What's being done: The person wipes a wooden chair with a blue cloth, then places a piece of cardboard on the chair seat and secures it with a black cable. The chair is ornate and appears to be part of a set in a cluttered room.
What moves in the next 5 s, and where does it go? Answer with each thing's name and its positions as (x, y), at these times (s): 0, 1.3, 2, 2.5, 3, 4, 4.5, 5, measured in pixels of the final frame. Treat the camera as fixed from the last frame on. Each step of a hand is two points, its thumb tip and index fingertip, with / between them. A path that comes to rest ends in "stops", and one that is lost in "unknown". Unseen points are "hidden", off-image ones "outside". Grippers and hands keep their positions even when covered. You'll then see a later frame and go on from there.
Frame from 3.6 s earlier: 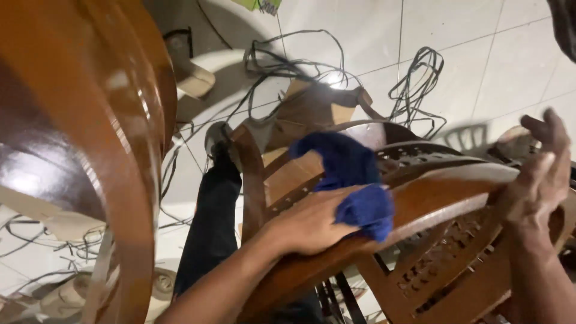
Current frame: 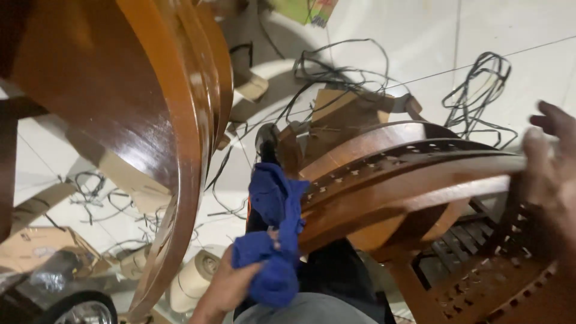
ornate curved-back wooden chair: (414, 207) (461, 238) (443, 233) (402, 224) (440, 300) (434, 313) (431, 269) (488, 240)
blue cloth: (273, 234) (272, 254) (258, 255) (258, 300) outside outside hidden hidden
left hand: (264, 264)/(258, 242) (307, 257)/(285, 241) (291, 253)/(265, 235) unknown
right hand: (533, 129)/(543, 102) (521, 297)/(560, 265) outside (535, 322)/(542, 316) outside outside unknown

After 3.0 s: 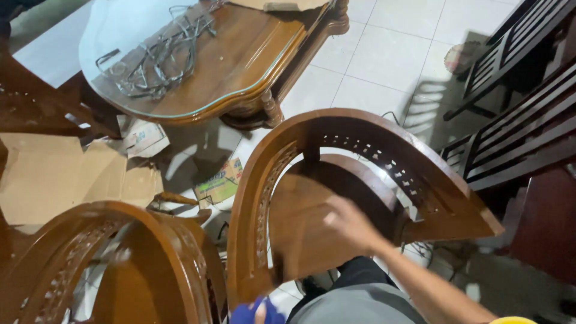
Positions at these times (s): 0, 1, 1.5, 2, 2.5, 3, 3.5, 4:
ornate curved-back wooden chair: (337, 198) (338, 205) (344, 196) (333, 158) (321, 153) stops
blue cloth: (255, 313) (506, 211) hidden hidden hidden hidden hidden hidden
large flattened cardboard sheet: (279, 5) (279, 5) (279, 5) (279, 5) (279, 5) outside outside outside
left hand: (252, 306)/(250, 322) (242, 241)/(231, 229) (257, 183)/(239, 172) (274, 143)/(264, 138) (275, 144)/(263, 141) (272, 142)/(260, 142) (275, 147)/(263, 143) (272, 147)/(259, 142)
right hand: (329, 219)/(328, 200) (534, 229)/(543, 227) unknown

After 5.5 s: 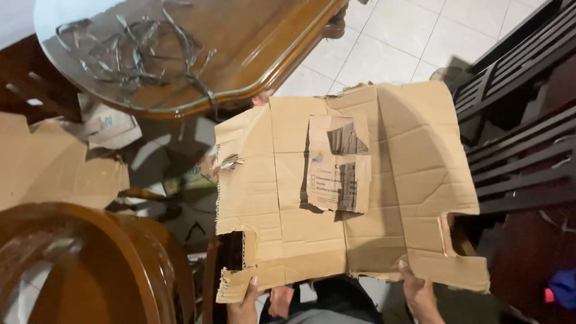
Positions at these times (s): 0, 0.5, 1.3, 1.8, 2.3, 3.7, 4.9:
large flattened cardboard sheet: (347, 189) (360, 242) (354, 284) (320, 296) (329, 298) (338, 285) (336, 271)
left hand: (254, 279)/(246, 267) (256, 317)/(250, 312) outside outside outside outside outside
right hand: (403, 261)/(406, 257) (390, 298)/(394, 296) outside outside outside outside outside

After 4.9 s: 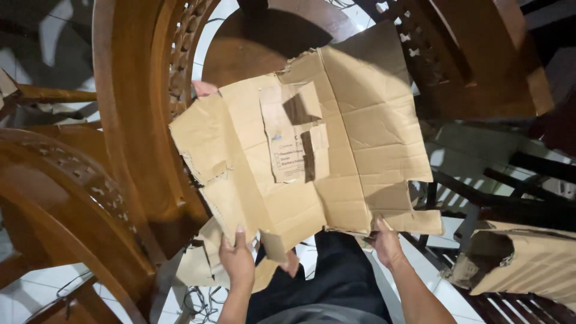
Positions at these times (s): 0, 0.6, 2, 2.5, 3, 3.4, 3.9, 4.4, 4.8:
large flattened cardboard sheet: (306, 153) (301, 120) (354, 64) (366, 124) (366, 124) (366, 124) (307, 97) (298, 81) (290, 56)
small printed cardboard scrap: (295, 132) (295, 132) (295, 132) (315, 69) outside outside hidden hidden hidden
left hand: (239, 229)/(232, 222) (234, 204)/(237, 208) (286, 234)/(283, 223) (271, 257)/(271, 249) unknown
right hand: (378, 217)/(371, 216) (379, 184)/(375, 188) (351, 133)/(346, 120) (315, 120)/(328, 119) (418, 150)/(412, 134) outside (403, 131)/(410, 103) (365, 92)/(382, 57) (386, 55)/(401, 51)

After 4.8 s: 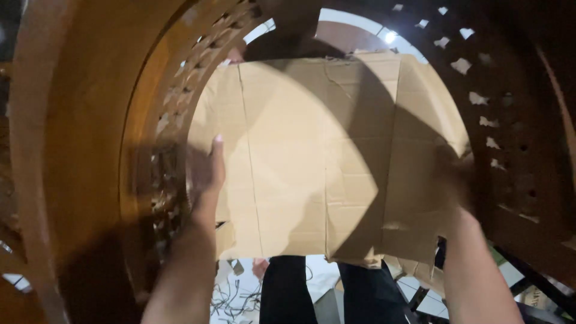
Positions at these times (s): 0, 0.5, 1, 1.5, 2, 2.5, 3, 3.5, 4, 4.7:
large flattened cardboard sheet: (328, 162) (324, 139) (326, 135) (321, 135) (303, 157) (312, 162) (317, 140) (315, 123) (317, 123) (320, 133)
left hand: (217, 139)/(189, 146) (255, 141)/(219, 120) (286, 165)/(265, 128) (298, 194)/(285, 165) (274, 216)/(244, 204) (287, 207)/(264, 183) (267, 102)/(225, 84) (246, 59)/(207, 57) (240, 61)/(207, 63) (221, 122)/(206, 135)
right hand: (444, 144)/(463, 143) (437, 97)/(436, 116) (375, 181)/(396, 162) (378, 188)/(400, 163) (384, 187)/(403, 161) (383, 185)/(403, 160) (370, 120)/(398, 87) (371, 66)/(399, 53) (377, 46)/(398, 55) (415, 117)/(429, 115)

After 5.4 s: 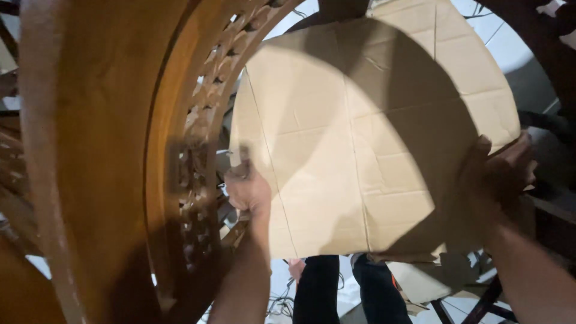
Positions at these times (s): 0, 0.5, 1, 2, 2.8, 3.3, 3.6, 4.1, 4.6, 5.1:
ornate curved-back wooden chair: (207, 126) (207, 126) (207, 126) (207, 126) (372, 119) (357, 134) (347, 109) (359, 141) (353, 158) (369, 168)
large flattened cardboard sheet: (364, 135) (351, 139) (379, 169) (361, 159) stops
left hand: (250, 157)/(242, 172) (251, 168)/(231, 156) (299, 274)/(278, 248) outside (90, 275)/(45, 256) unknown
right hand: (489, 144)/(522, 136) (462, 172)/(482, 158) (477, 279)/(499, 257) outside outside outside outside outside (540, 182)/(526, 188) (478, 178)/(485, 177)

